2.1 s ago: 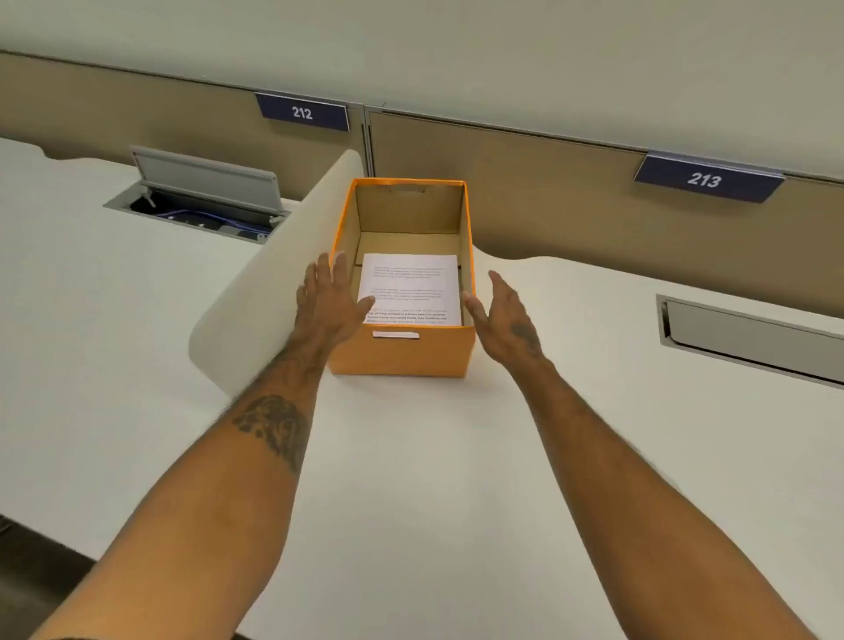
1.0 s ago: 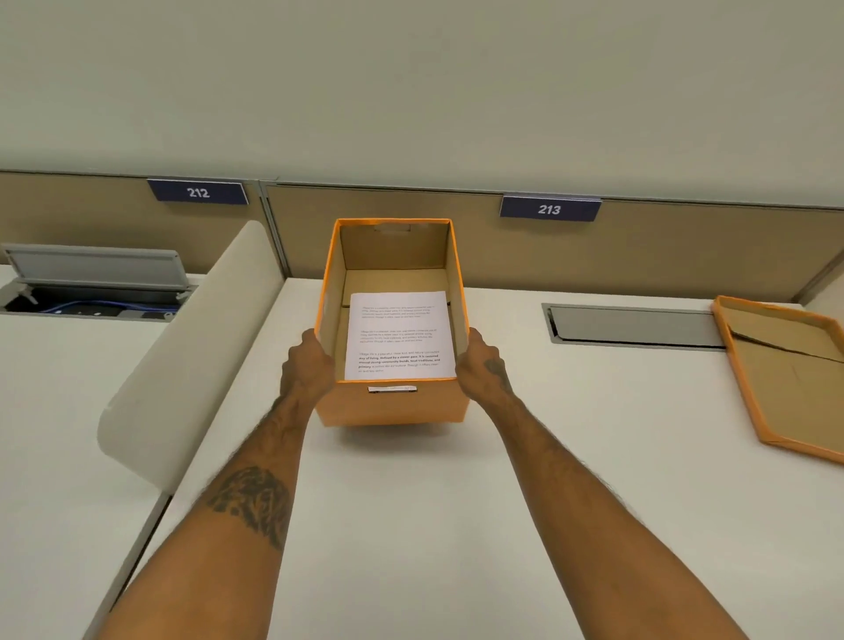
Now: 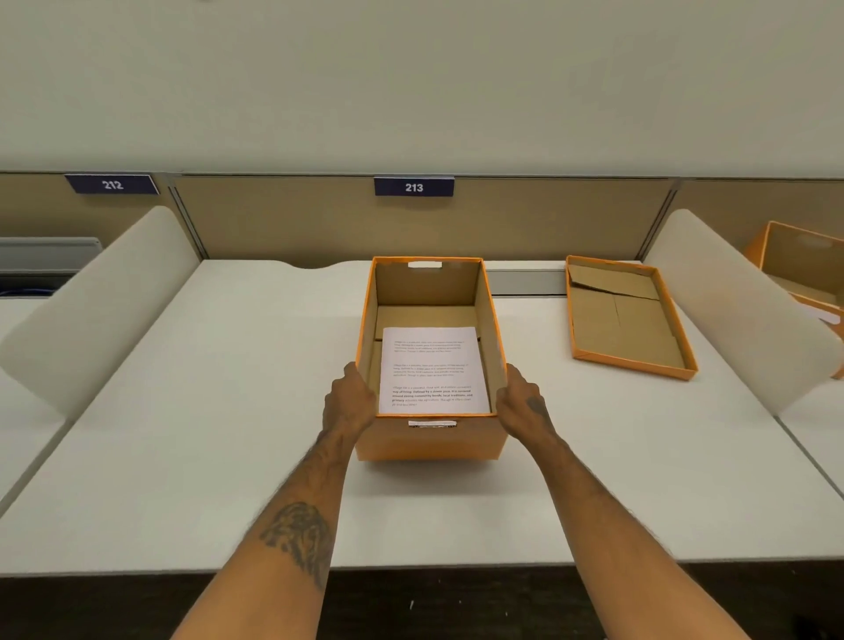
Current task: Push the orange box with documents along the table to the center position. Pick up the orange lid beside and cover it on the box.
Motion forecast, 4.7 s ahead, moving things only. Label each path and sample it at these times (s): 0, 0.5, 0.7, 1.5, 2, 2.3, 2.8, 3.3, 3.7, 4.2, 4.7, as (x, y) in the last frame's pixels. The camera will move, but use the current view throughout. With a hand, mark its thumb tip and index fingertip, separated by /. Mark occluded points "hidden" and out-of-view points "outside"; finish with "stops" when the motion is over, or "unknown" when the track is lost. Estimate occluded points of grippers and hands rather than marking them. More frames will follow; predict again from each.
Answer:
orange box lid: (626, 317) (626, 317) (626, 317) (626, 317) (626, 317) (626, 317) (626, 317) (620, 317) (612, 311) (592, 246) (491, 199)
left hand: (366, 389)/(356, 377) (374, 400)/(362, 387) (371, 401)/(361, 385) (434, 326)/(420, 282) (507, 309)/(494, 268) (570, 302)/(557, 268) (603, 313)/(587, 287) (607, 325)/(583, 303) (597, 312)/(570, 296) (569, 267)/(545, 273) (527, 148)/(502, 163)
right hand: (508, 389)/(503, 373) (514, 399)/(508, 385) (511, 399)/(510, 381) (506, 341)/(545, 311) (574, 330)/(608, 308) (628, 326)/(653, 307) (657, 328)/(676, 322) (660, 326)/(676, 326) (677, 311)/(687, 312) (662, 231)/(652, 230) (510, 207)/(526, 186)

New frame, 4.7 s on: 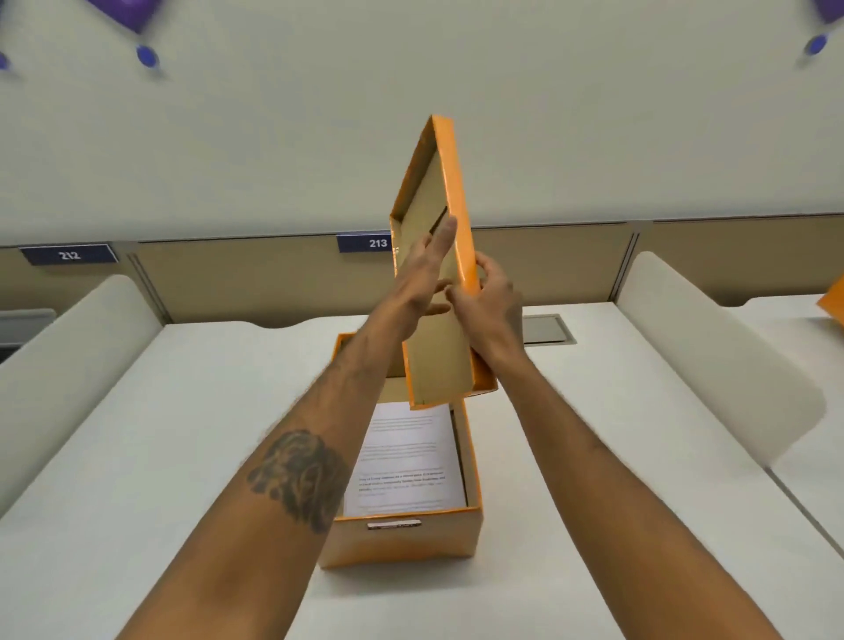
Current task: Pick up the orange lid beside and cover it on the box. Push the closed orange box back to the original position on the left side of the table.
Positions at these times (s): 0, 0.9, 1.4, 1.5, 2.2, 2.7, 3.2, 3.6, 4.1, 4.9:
orange box with documents: (402, 465) (402, 465) (402, 465) (402, 465) (402, 465) (402, 465) (402, 465) (401, 540) (379, 516) (191, 452)
orange box lid: (438, 264) (385, 349) (389, 399) (390, 402) (396, 420) (396, 421) (397, 417) (394, 417) (368, 400) (178, 349)
left hand: (457, 220)/(442, 230) (308, 310)/(321, 305) (316, 370)/(325, 378) (316, 372)/(325, 384) (326, 387)/(336, 400) (328, 387)/(336, 397) (333, 386)/(315, 386) (350, 422)/(322, 396) (333, 421)/(293, 387) (131, 354)/(119, 339)
right hand: (449, 277)/(467, 253) (444, 333)/(460, 328) (441, 375)/(446, 369) (441, 379)/(446, 373) (444, 392)/(453, 390) (449, 396)/(453, 397) (448, 391)/(467, 392) (438, 411)/(470, 400) (408, 401)/(442, 382) (205, 348)/(252, 334)

